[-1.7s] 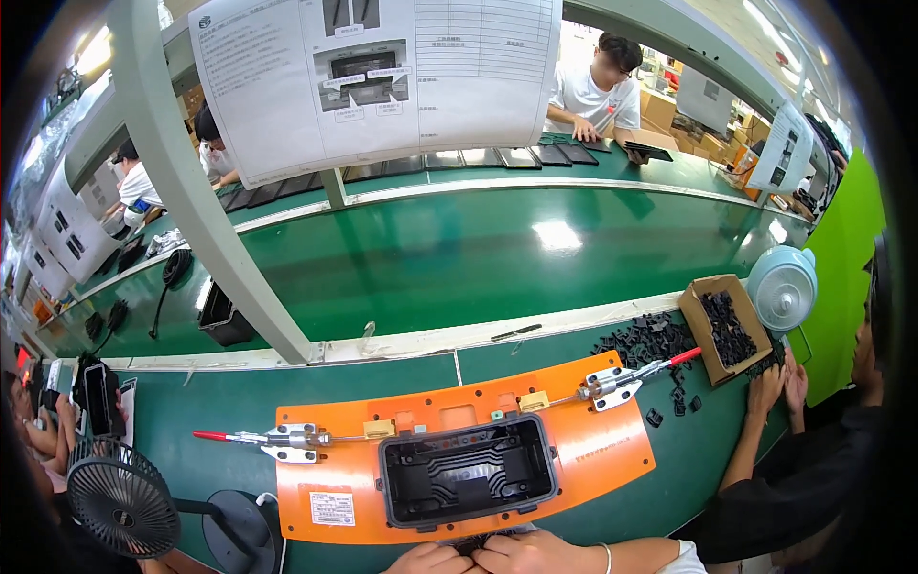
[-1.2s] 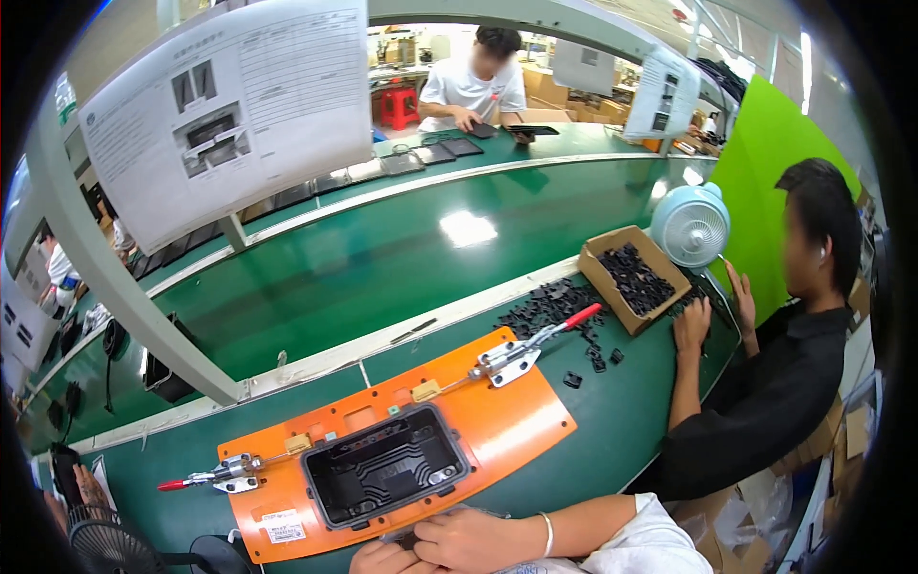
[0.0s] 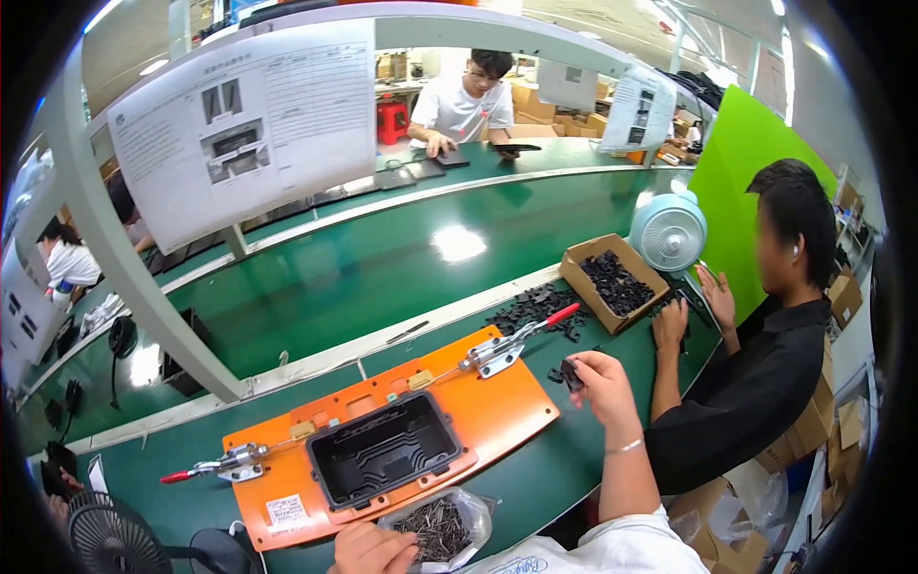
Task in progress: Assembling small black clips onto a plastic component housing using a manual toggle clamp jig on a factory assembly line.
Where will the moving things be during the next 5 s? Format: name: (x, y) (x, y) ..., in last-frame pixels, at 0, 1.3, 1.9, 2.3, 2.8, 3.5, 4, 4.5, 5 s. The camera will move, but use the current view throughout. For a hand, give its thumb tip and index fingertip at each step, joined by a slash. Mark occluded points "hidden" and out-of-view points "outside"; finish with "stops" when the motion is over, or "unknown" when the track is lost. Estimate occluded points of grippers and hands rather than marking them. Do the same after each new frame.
small black clip: (571, 376) (414, 378) (406, 383) (403, 381) (403, 383) (394, 386) stops
small black clip: hidden (268, 447) (236, 434) (277, 426) (321, 415) stops
left hand: (411, 546)/(409, 539) (280, 455)/(282, 437) (247, 438)/(233, 416) (288, 431)/(279, 413) (329, 412)/(327, 402) (360, 451)/(355, 421) (428, 554)/(427, 550) (318, 458)/(314, 452) (311, 431)/(307, 427)
right hand: (573, 362)/(564, 365) (424, 392)/(410, 366) (414, 379)/(410, 369) (414, 387)/(407, 372) (415, 385)/(410, 365) (439, 425)/(434, 414) (467, 533)/(467, 531) (431, 372)/(429, 367) (440, 386)/(426, 375)

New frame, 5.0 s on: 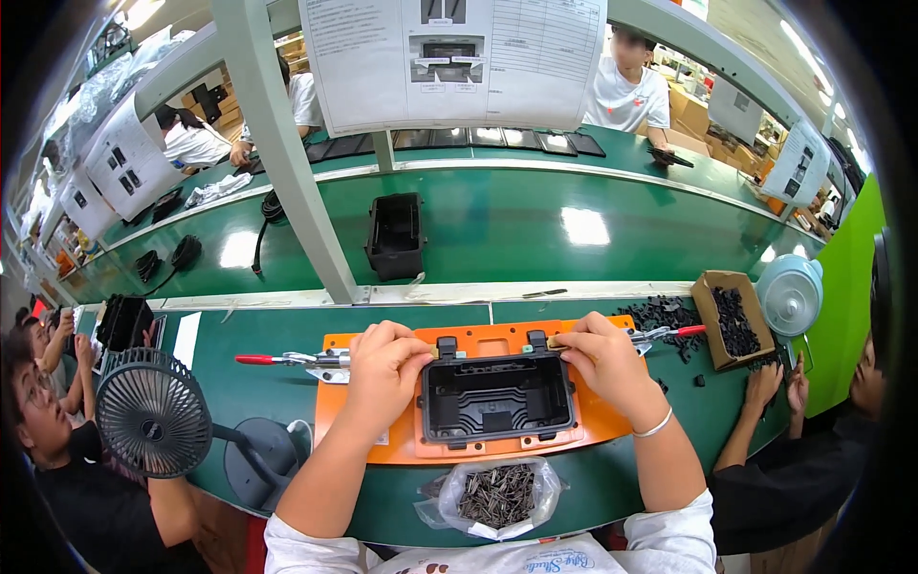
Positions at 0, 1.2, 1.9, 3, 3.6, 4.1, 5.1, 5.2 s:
black plastic housing: (498, 397) (498, 397) (498, 397) (498, 397) (498, 397) (498, 397) (521, 400) (518, 397)
red-handled toggle clamp lever: (254, 359) (257, 360) (358, 352) (367, 351) (357, 352) (242, 341) (256, 358) (256, 358)
red-handled toggle clamp lever: (690, 330) (690, 330) (690, 330) (697, 319) (613, 328) (701, 326) (693, 331) (693, 331)
small black clip: (536, 340) (536, 340) (536, 340) (536, 340) (536, 340) (536, 340) (590, 352) (586, 355)
left hand: (427, 357)/(426, 352) (251, 362)/(254, 360) (405, 341)/(386, 341) (408, 344)/(392, 348) (396, 346)/(383, 352) (218, 315)/(203, 310) (444, 387)/(406, 392) (441, 384)/(406, 391)
right hand: (566, 356)/(559, 340) (448, 373)/(455, 333) (445, 375)/(452, 333) (725, 272)/(710, 303) (584, 317)/(606, 334) (730, 294)/(745, 299) (582, 435)/(624, 443) (577, 436)/(620, 446)

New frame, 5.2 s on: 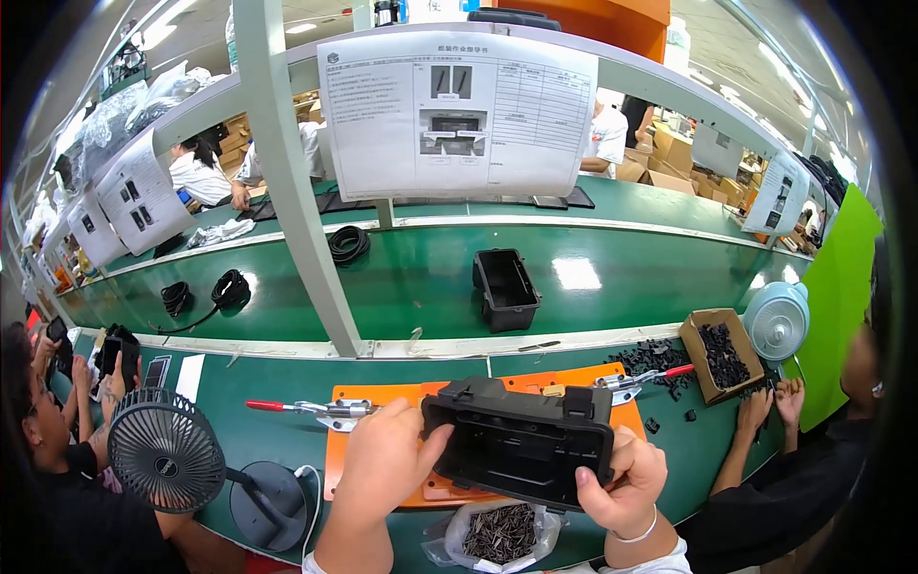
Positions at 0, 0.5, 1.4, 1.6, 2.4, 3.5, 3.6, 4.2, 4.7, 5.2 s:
black plastic housing: (518, 442) (577, 342) (650, 271) stops
black plastic housing: (505, 288) (505, 288) (525, 282) (531, 293) (506, 435) (514, 440) (516, 438) (498, 436) stops
small black clip: (578, 402) (633, 285) hidden hidden hidden hidden hidden hidden hidden hidden
small black clip: hidden hidden hidden hidden hidden hidden hidden (720, 366) (500, 456) (526, 473)
small black clip: hidden hidden hidden hidden hidden hidden hidden hidden (483, 462) (495, 501)
left hand: (446, 433)/(414, 439) (453, 442)/(432, 423) (476, 477)/(450, 436) (473, 483)/(448, 438) (474, 525)/(477, 472) (471, 524)/(474, 464) (467, 507)/(480, 462) (486, 516)/(491, 460) (487, 478)/(475, 455) (490, 499)/(510, 485)
right hand: (574, 473)/(613, 479) (648, 342)/(669, 357) (500, 303)/(525, 282) (523, 307)/(527, 300) (543, 486)/(524, 469) (652, 377)/(665, 368) (662, 373)/(664, 373) (732, 352)/(725, 345) (500, 459)/(477, 434) (506, 492)/(490, 450)

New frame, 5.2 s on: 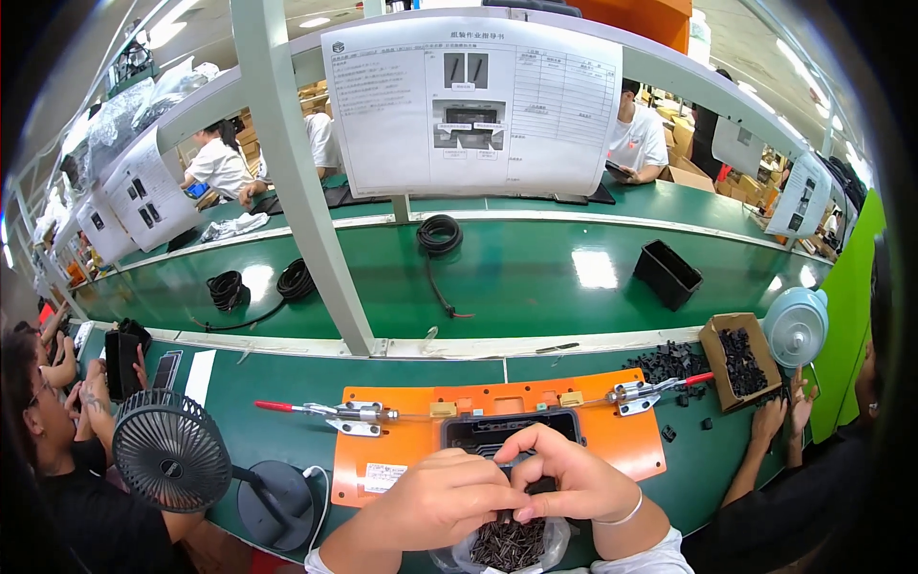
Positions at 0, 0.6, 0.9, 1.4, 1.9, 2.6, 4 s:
small black clip: (538, 486) (522, 478) (542, 463) (534, 433) (549, 416) (536, 424) (556, 393)
small black clip: (505, 514) (494, 493) (470, 490) (462, 460) (469, 432) (467, 461) (446, 413)
left hand: (499, 510)/(521, 499) (488, 491)/(505, 474) (508, 514)/(516, 452) (466, 445)/(461, 432) (470, 442)/(470, 426) (485, 468)/(485, 457) (445, 416)/(440, 409)
right hand: (517, 505)/(502, 461) (500, 488)/(493, 484) (513, 476)/(511, 460) (532, 444)/(527, 415) (545, 422)/(543, 383) (545, 423)/(554, 410) (552, 395)/(559, 387)

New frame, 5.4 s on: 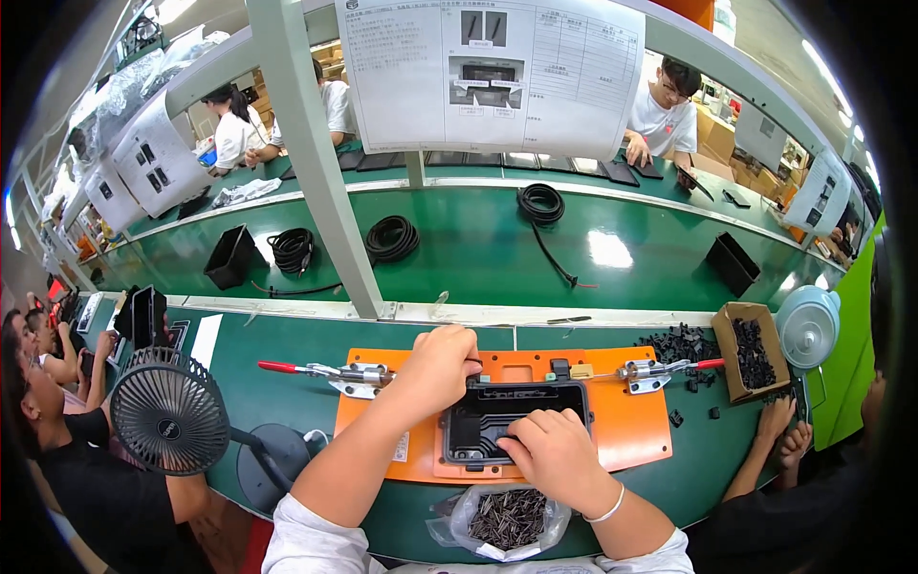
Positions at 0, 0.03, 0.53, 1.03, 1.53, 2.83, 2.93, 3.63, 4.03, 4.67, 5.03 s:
red-handled toggle clamp lever: (710, 363) (710, 363) (710, 363) (710, 363) (710, 363) (710, 363) (710, 363) (710, 363) (708, 359) (725, 347) (721, 340)
left hand: (475, 364)/(466, 359) (475, 365)/(466, 359) (479, 375)/(461, 363) (486, 373)/(489, 351) (484, 383)/(476, 345) (514, 448)/(508, 446) (481, 409)/(473, 408) (438, 372)/(433, 371) (445, 382)/(444, 377) stops
right hand: (506, 445)/(517, 439) (505, 444)/(517, 440) (506, 448)/(517, 444) (510, 448)/(518, 442) (497, 532)/(500, 527) (540, 448)/(548, 442) (587, 393)/(592, 387) (599, 383)/(604, 361) (691, 346)/(699, 333) (756, 322)/(742, 320) (753, 288)/(743, 329)

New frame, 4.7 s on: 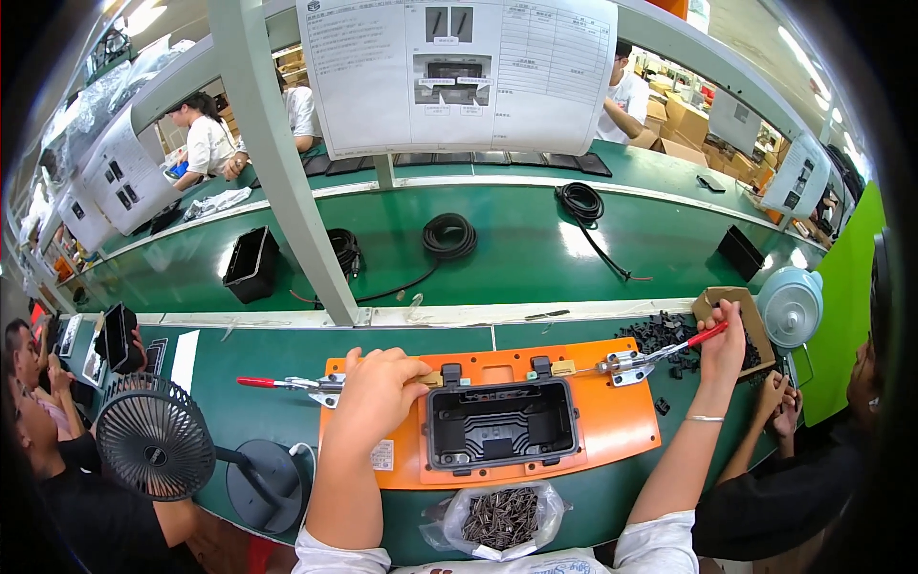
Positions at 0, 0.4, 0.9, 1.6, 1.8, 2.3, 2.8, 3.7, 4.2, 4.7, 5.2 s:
red-handled toggle clamp lever: (257, 382) (257, 382) (257, 382) (257, 382) (257, 382) (257, 382) (257, 382) (251, 359) (335, 362) (374, 365) (256, 380)
red-handled toggle clamp lever: (709, 333) (704, 327) (702, 331) (700, 332) (702, 334) (610, 340) (626, 352) (626, 352) (626, 352) (633, 345) (703, 347)
left hand: (421, 388)/(424, 374) (425, 385)/(429, 376) (505, 398)/(504, 379) (536, 379)/(530, 356) (537, 378)/(531, 355) (536, 375)/(529, 354) (359, 364)/(350, 353) (217, 339)/(222, 337) (373, 350)/(362, 352) (389, 367)/(386, 344) (350, 364)/(329, 379)
right hand: (738, 306)/(724, 305) (734, 273)/(727, 315) (726, 275)/(723, 313) (725, 278)/(722, 315) (728, 281)/(724, 316) (576, 324)/(597, 348) (475, 405)/(479, 351) (443, 389)/(455, 340) (447, 391)/(460, 346) (564, 393)/(590, 343) (562, 414)/(588, 401)

